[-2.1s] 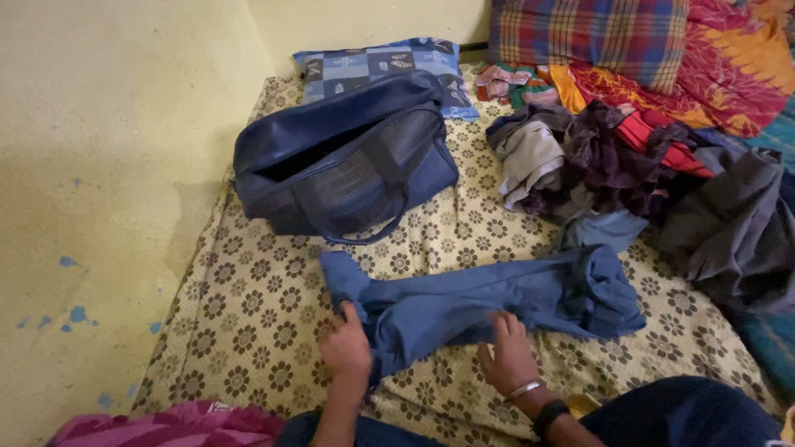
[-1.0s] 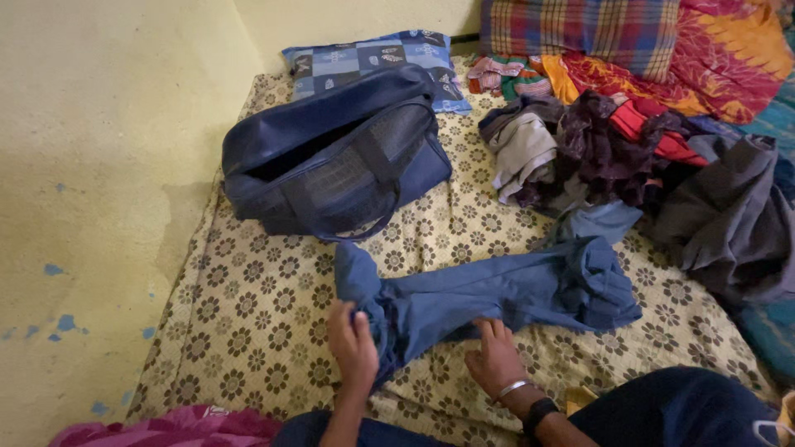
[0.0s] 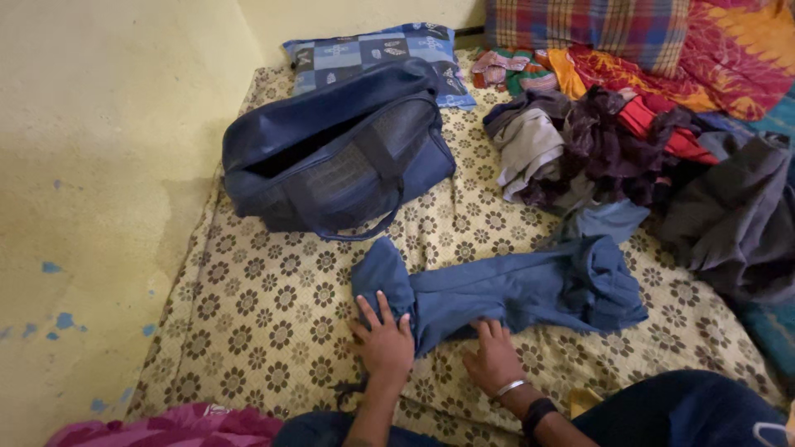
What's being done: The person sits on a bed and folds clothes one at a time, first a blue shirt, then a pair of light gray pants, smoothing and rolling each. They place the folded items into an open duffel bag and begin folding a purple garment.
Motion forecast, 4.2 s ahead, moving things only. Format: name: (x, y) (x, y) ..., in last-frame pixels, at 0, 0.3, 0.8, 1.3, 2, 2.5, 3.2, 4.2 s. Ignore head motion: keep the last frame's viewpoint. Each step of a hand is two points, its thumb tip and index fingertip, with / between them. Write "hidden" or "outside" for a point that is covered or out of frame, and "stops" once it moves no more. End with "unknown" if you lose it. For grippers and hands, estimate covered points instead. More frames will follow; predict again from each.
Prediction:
blue shirt: (494, 292) (494, 293) (491, 292) (437, 315) (450, 314) (442, 319) (439, 321) (449, 322)
left hand: (406, 315)/(377, 293) (370, 311)/(373, 304) (378, 317)/(378, 317) (323, 325)/(302, 331) (336, 325)/(316, 335) (359, 323)/(338, 333) (359, 325)/(337, 335) (369, 324)/(363, 312)
right hand: (468, 354)/(474, 321) (469, 350)/(475, 317) (475, 354)/(486, 323) (533, 283)/(558, 271) (564, 293)/(582, 299) (531, 310)/(548, 287) (480, 320)/(502, 284) (543, 299)/(553, 286)

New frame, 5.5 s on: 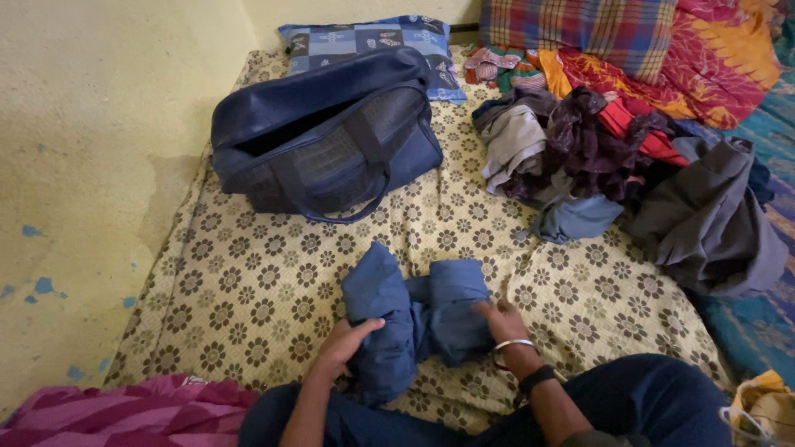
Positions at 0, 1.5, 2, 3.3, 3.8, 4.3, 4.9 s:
blue shirt: (416, 317) (387, 314) (403, 308) (415, 320) (414, 316) (413, 319) (407, 317)
left hand: (382, 322)/(376, 320) (375, 305)/(387, 312) (391, 319)/(410, 319) (416, 311)/(395, 281) (396, 310)/(366, 298) (403, 321)/(406, 317) (413, 324)/(398, 310)
right hand: (472, 299)/(493, 298) (392, 333)/(389, 300) (407, 354)/(408, 299) (397, 377)/(423, 319) (406, 359)/(421, 308) (432, 320)/(448, 292) (431, 331)/(443, 305)

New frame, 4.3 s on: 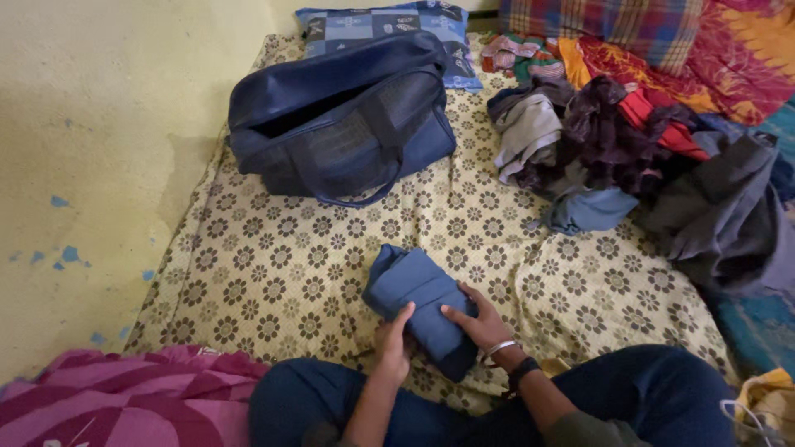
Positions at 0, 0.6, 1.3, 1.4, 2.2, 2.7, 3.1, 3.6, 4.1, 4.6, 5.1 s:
blue shirt: (420, 305) (414, 303) (419, 311) (419, 312) (412, 258) (420, 299) (421, 300) (423, 302) (427, 304) (426, 305) (423, 310)
left hand: (410, 307)/(412, 303) (420, 310)/(405, 297) (426, 315)/(408, 299) (426, 315)/(406, 299) (422, 303)/(401, 271) (434, 339)/(436, 309) (422, 313)/(403, 293) (415, 310)/(376, 288) (410, 305)/(366, 293) (410, 307)/(368, 295) (399, 303)/(369, 307)
right hand: (439, 307)/(456, 281) (437, 318)/(450, 293) (474, 354)/(477, 313) (475, 339)/(481, 301) (459, 339)/(463, 311) (466, 304)/(467, 276) (433, 324)/(434, 292) (427, 332)/(441, 290) (424, 339)/(441, 294) (438, 315)/(458, 282) (441, 316)/(482, 280)

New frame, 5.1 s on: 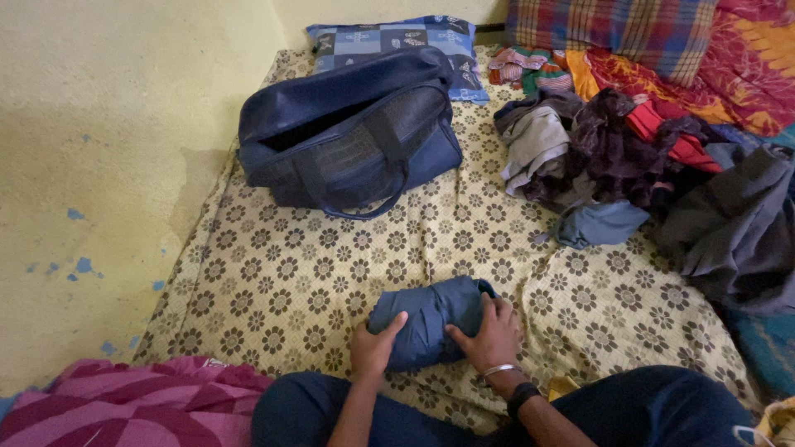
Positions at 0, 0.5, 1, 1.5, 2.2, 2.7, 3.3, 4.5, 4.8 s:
blue shirt: (430, 323) (428, 323) (426, 323) (427, 322) (428, 319) (426, 322) (428, 319) (414, 266) (404, 234)
left hand: (405, 316)/(375, 319) (404, 316)/(374, 320) (397, 313)/(386, 321) (395, 314)/(396, 318) (394, 308)/(383, 324) (395, 311)/(379, 325) (396, 314)/(388, 314) (380, 262)/(371, 262) (366, 232)/(367, 232)
right hand: (447, 329)/(489, 293) (447, 332)/(487, 296) (457, 312)/(477, 303) (459, 310)/(468, 305) (459, 310)/(478, 302) (456, 310)/(468, 302) (460, 320)/(465, 298) (464, 274)/(465, 255) (455, 239)/(454, 220)

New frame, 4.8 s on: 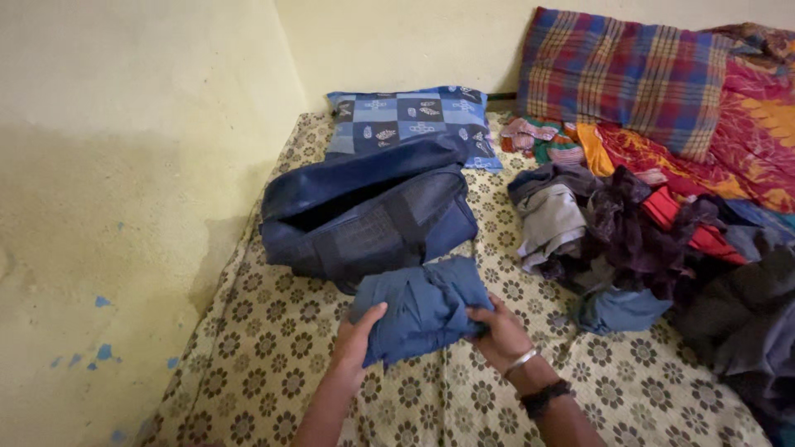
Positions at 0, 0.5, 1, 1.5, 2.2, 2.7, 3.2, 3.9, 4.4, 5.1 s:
blue shirt: (420, 309) (355, 213) (322, 189) (323, 186) (325, 193) (369, 164) (378, 177) stops
navy duffel bag: (369, 211) (369, 211) (369, 211) (369, 211) (369, 211) (369, 211) (368, 203) (362, 199) (359, 204) (354, 203)
left hand: (381, 307)/(382, 302) (334, 222)/(341, 228) (304, 194)/(311, 209) (320, 194)/(319, 203) (329, 205)/(315, 222) (381, 198)/(358, 175) (384, 204)/(361, 193) (320, 246)/(308, 236) (302, 247)/(286, 205) (470, 410)/(443, 357)
right hand: (470, 311)/(469, 291) (429, 222)/(425, 208) (384, 189)/(387, 190) (381, 215)/(384, 203) (368, 231)/(396, 194) (405, 184)/(428, 175) (401, 249)/(405, 240) (457, 208)/(455, 190) (442, 224)/(443, 178) (523, 394)/(541, 354)

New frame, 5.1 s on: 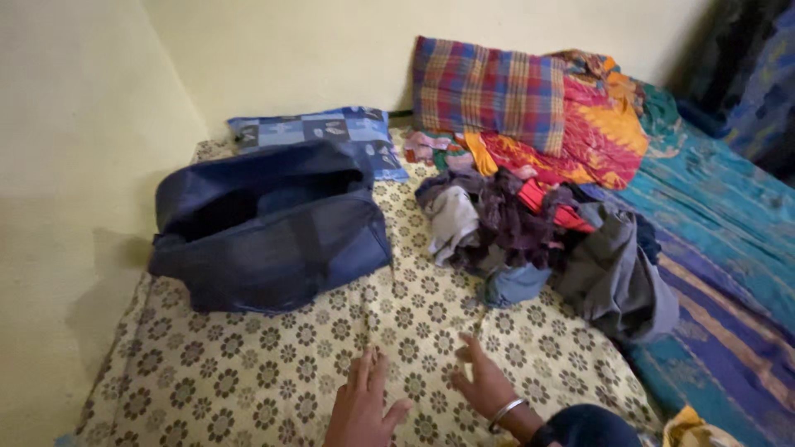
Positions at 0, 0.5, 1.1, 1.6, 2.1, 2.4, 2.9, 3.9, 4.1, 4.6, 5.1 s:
light gray pants: (450, 220) (450, 220) (450, 220) (450, 220) (450, 220) (450, 220) (450, 220) (443, 213) (440, 223) (370, 298) (370, 331)
left hand: (408, 400)/(378, 358) (431, 406)/(400, 369) (466, 379)/(440, 359) (451, 409)/(431, 392) (430, 378)/(413, 375) (430, 375)/(419, 377) (456, 275)/(431, 263) (442, 234)/(432, 228) (420, 222)/(420, 218) (298, 358)/(309, 357) (352, 398)/(308, 361)
right hand: (453, 375)/(463, 336) (441, 393)/(458, 352) (437, 355)/(445, 327) (418, 414)/(411, 405) (412, 359)/(427, 365) (445, 367)/(445, 345) (472, 289)/(490, 271) (437, 319)/(450, 293) (438, 320)/(452, 295) (443, 323)/(452, 312) (432, 354)/(420, 333)

